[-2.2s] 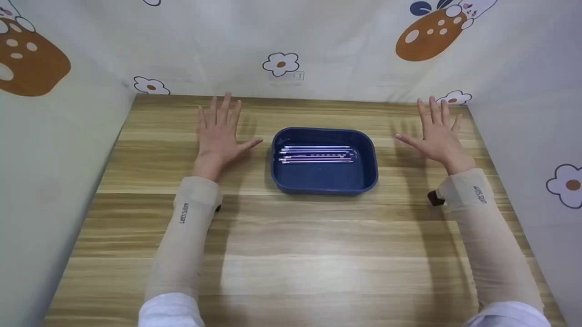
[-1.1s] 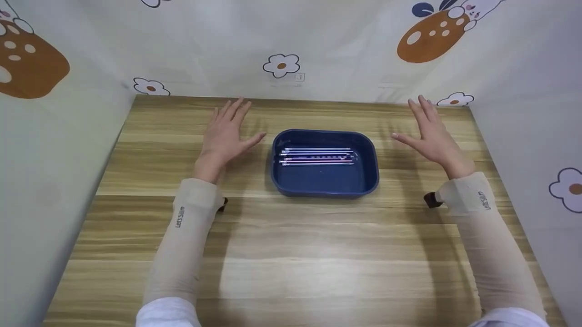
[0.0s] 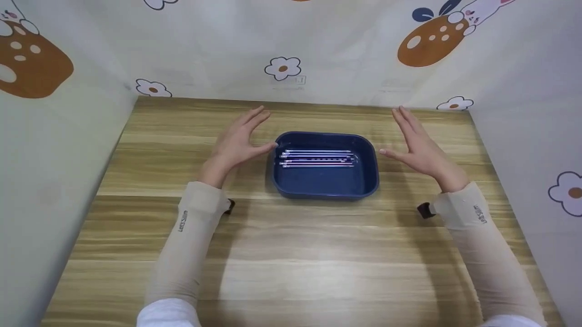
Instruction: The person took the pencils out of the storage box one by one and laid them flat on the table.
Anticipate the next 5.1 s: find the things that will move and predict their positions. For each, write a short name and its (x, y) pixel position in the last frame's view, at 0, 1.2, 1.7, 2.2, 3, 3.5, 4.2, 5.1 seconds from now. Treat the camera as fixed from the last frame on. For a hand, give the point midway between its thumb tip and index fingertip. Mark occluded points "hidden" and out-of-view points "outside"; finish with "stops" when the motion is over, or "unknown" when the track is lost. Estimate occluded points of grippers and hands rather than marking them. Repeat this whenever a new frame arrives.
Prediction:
left hand: (269, 132) (277, 136) (282, 138) (295, 143) (304, 160) (311, 171) (317, 174) (318, 173)
right hand: (383, 133) (357, 162) (352, 170) unknown

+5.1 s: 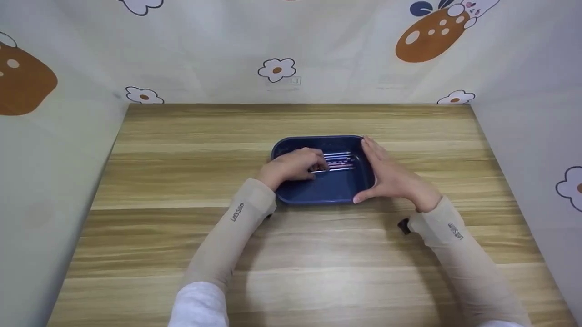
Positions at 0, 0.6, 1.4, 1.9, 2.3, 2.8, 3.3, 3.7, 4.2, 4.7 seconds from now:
teal pencil: (319, 171) (323, 178) (322, 180) (320, 174) (315, 167) (304, 158) (276, 151) (248, 149) (220, 147) (229, 141)
left hand: (318, 177) (321, 180) (320, 180) (316, 173) (311, 168) (299, 160) (273, 154) (247, 151) (219, 149) (222, 144)

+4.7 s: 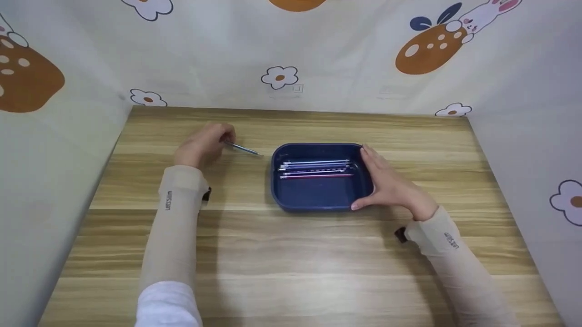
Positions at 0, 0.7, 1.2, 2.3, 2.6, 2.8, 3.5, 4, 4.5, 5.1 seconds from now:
left hand: (223, 148) (230, 147) (234, 145) (270, 146) (280, 153) (287, 158) (308, 178) (311, 183) stops

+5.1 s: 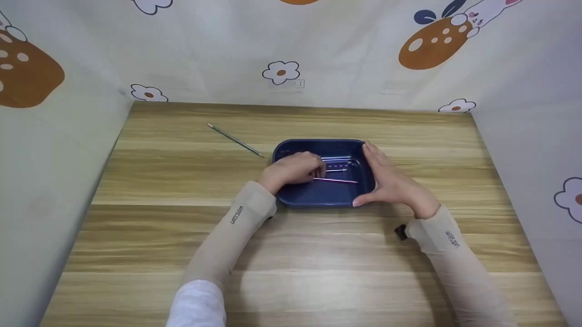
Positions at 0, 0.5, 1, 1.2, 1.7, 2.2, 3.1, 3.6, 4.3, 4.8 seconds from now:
red pencil: (320, 179) (323, 180) (323, 167) (321, 163) (306, 156) (268, 154) (226, 157) (225, 156) stops
left hand: (314, 178) (314, 180) (314, 169) (313, 166) (296, 158) (264, 157) (220, 160) (218, 157) (225, 149) (243, 143)

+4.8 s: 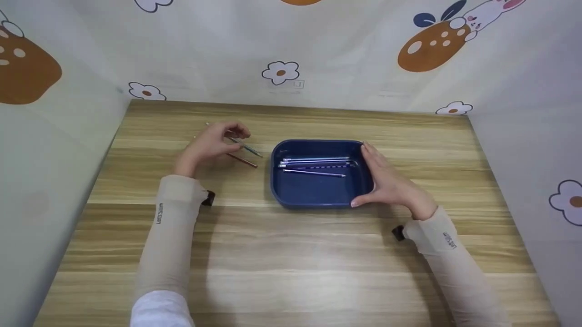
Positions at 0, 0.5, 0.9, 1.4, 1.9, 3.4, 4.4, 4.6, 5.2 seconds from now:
dark navy pencil: (315, 173) (315, 173) (315, 173) (315, 173) (315, 173) (316, 180) (310, 165) (295, 167) (248, 164)
left hand: (242, 143) (265, 145) (281, 150) (300, 163) (305, 173) (307, 180) (301, 165) (290, 164) (243, 166)

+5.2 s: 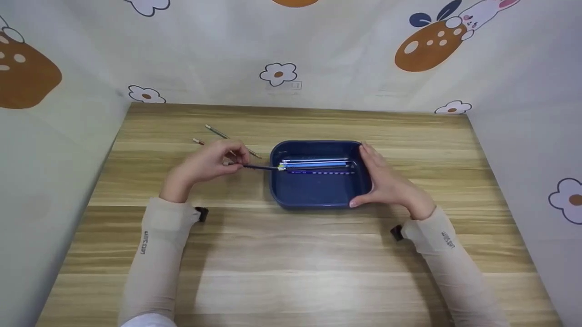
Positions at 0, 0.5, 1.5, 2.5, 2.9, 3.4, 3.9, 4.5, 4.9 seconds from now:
dark navy pencil: (246, 165) (222, 170) (216, 167) stops
left hand: (241, 167) (216, 172) (209, 163) (255, 160) (277, 165) (297, 171) (308, 173) (314, 174) (315, 175)

